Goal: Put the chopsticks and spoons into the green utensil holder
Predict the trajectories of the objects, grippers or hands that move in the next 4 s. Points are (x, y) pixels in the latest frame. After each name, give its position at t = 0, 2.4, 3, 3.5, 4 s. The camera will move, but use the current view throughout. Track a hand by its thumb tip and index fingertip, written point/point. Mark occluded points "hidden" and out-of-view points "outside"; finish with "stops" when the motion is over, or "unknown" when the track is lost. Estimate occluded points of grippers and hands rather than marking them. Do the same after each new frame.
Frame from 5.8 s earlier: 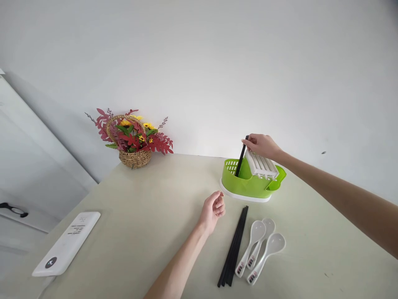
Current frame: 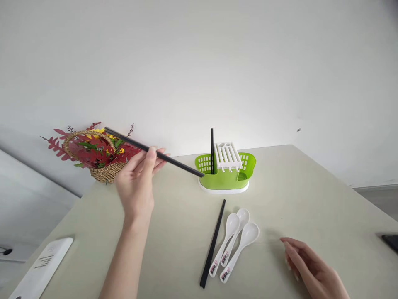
black chopsticks: (154, 153) (209, 153) stops
black chopsticks: (213, 243) (213, 243) (214, 235) (214, 235) (200, 226)
left hand: (154, 150)/(156, 148) (215, 222)/(212, 229) (216, 229)/(213, 229) (213, 230)/(213, 229) (193, 228)/(195, 229)

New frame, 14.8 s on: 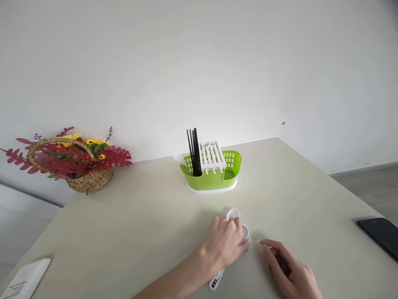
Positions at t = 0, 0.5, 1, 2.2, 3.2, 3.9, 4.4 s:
white soup spoon: (236, 246) (239, 260) (180, 175) (180, 167) stops
white soup spoon: (233, 215) (233, 215) (233, 215) (233, 215) (233, 215) (233, 215) (213, 216)
left hand: (249, 243)/(237, 233) (259, 251)/(241, 241) (173, 167)/(174, 167) (185, 169)/(182, 164) (179, 167)/(172, 159) (243, 226)/(234, 201) (224, 229)/(231, 220)

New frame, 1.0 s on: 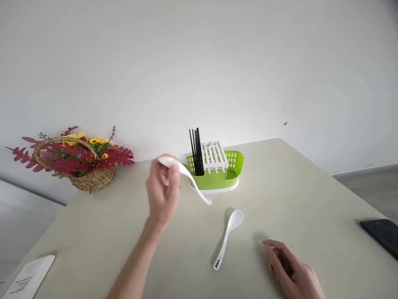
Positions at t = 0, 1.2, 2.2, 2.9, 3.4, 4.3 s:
white soup spoon: (228, 233) (228, 233) (228, 233) (228, 233) (214, 227) (187, 217)
left hand: (177, 165)/(178, 165) (187, 168)/(184, 163) (182, 166)/(175, 158) (245, 225)/(236, 201) (226, 229)/(233, 219) (213, 205)/(220, 189)

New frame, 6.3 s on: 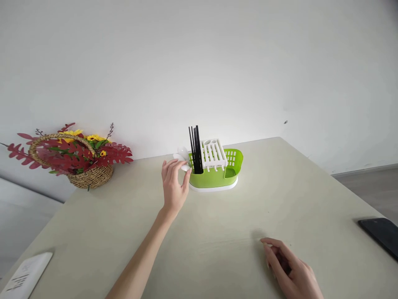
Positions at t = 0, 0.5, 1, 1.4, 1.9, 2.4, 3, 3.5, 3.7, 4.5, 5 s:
white soup spoon: (186, 168) (246, 157) stops
green utensil holder: (213, 169) (213, 169) (213, 169) (214, 172) (239, 163) (246, 162) (254, 159) stops
left hand: (190, 171)/(189, 165) (175, 178)/(173, 171) (159, 190)/(159, 191) (162, 194)/(163, 193) (163, 196)/(165, 195) (164, 196)/(166, 196) (171, 199)/(174, 199) (177, 201)/(179, 201) (177, 202)/(180, 202) (180, 206)/(184, 204) (182, 207)/(186, 206)
right hand: (267, 249)/(263, 244) (266, 248)/(261, 243) (232, 190)/(236, 171) (230, 185)/(235, 174) (255, 177)/(259, 165) unknown

